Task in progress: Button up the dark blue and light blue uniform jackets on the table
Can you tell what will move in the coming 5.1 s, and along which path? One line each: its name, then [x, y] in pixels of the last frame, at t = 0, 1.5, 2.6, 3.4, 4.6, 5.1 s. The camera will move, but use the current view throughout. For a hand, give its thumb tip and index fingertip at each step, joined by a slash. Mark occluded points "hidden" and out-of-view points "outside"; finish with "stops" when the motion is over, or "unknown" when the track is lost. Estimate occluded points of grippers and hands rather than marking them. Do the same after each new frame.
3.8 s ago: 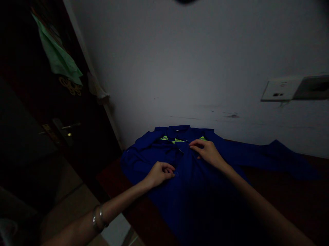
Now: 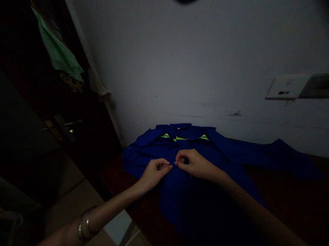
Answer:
left hand: [174, 167]/[171, 169] [173, 164]/[175, 169] [176, 168]/[175, 164] [175, 165]/[176, 164] [176, 161]/[178, 163] [176, 163]/[177, 166]
right hand: [177, 164]/[177, 166] [175, 160]/[179, 165] [174, 157]/[176, 161] [179, 164]/[176, 159] stops

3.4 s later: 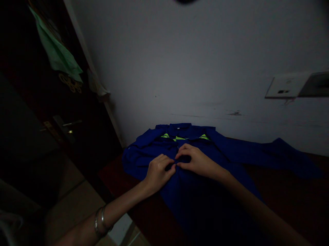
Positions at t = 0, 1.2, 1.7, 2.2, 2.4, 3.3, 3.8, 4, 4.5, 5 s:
left hand: [175, 165]/[176, 164] [176, 161]/[178, 163] [176, 163]/[177, 166] [170, 160]/[172, 163] [165, 155]/[165, 157] [174, 161]/[173, 163] [175, 157]/[175, 159] [177, 158]/[176, 159] [179, 164]/[177, 165] [175, 160]/[173, 160]
right hand: [179, 164]/[175, 159] [181, 162]/[180, 162] [181, 163]/[180, 163] [183, 159]/[184, 160] [187, 152]/[188, 153] [189, 147]/[187, 146] [176, 159]/[176, 159] [178, 159]/[178, 160] stops

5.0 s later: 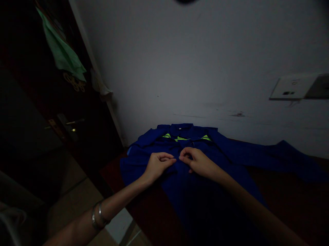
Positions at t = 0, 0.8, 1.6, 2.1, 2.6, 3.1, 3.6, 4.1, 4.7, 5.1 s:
dark blue uniform jacket: [196, 180] [196, 180] [196, 180] [196, 180] [196, 180] [196, 180] [196, 180] [194, 179] [192, 173] [193, 167]
left hand: [177, 160]/[175, 160] [173, 162]/[171, 163] [175, 159]/[173, 159] [174, 159]/[171, 151] [176, 161]/[172, 156] [177, 162]/[174, 158] [174, 162]/[170, 160] [167, 162]/[163, 160] [175, 153]/[173, 153] [181, 141]/[181, 141]
right hand: [180, 158]/[180, 160] [179, 158]/[180, 161] [178, 159]/[177, 161] [178, 158]/[176, 160] [177, 160]/[176, 161] [179, 161]/[177, 161] [178, 162]/[177, 162] [183, 162]/[184, 161] [215, 164]/[211, 166] [242, 165]/[234, 166]

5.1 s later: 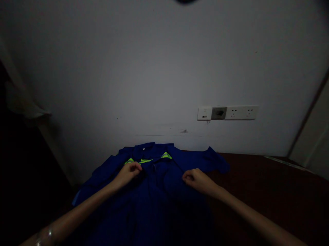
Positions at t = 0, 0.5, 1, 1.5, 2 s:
dark blue uniform jacket: [153, 197] [149, 191] [141, 189] [143, 187] [140, 189]
left hand: [140, 172]/[141, 171] [117, 160]/[119, 159] [110, 165]/[111, 164] [110, 138]/[113, 135] [133, 133]/[133, 134]
right hand: [188, 181]/[184, 183] [159, 149]/[159, 148] [153, 146]/[154, 145] [153, 129]/[147, 128] [144, 101]/[138, 102]

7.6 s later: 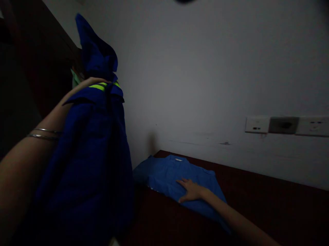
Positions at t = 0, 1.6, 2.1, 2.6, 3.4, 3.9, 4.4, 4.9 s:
dark blue uniform jacket: [90, 154] hidden hidden [134, 197] stops
light blue uniform jacket: [177, 181] hidden [216, 198] [213, 199] [215, 198] [211, 194] [217, 210] [207, 242]

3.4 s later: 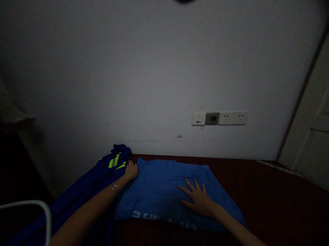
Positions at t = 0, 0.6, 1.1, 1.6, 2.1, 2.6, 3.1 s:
light blue uniform jacket: [172, 193] [169, 192] [172, 215] outside [163, 224] [161, 219] [153, 209]
left hand: [136, 168]/[136, 165] [133, 145]/[136, 146] [103, 189]/[99, 193] [107, 220]/[94, 233] [133, 180]/[130, 183] [124, 160]/[124, 161] [126, 157]/[126, 153]
right hand: [184, 203]/[181, 186] [205, 177]/[203, 167] [225, 197]/[212, 187] outside [195, 177]/[197, 176] [185, 150]/[183, 147] [175, 155]/[174, 150]

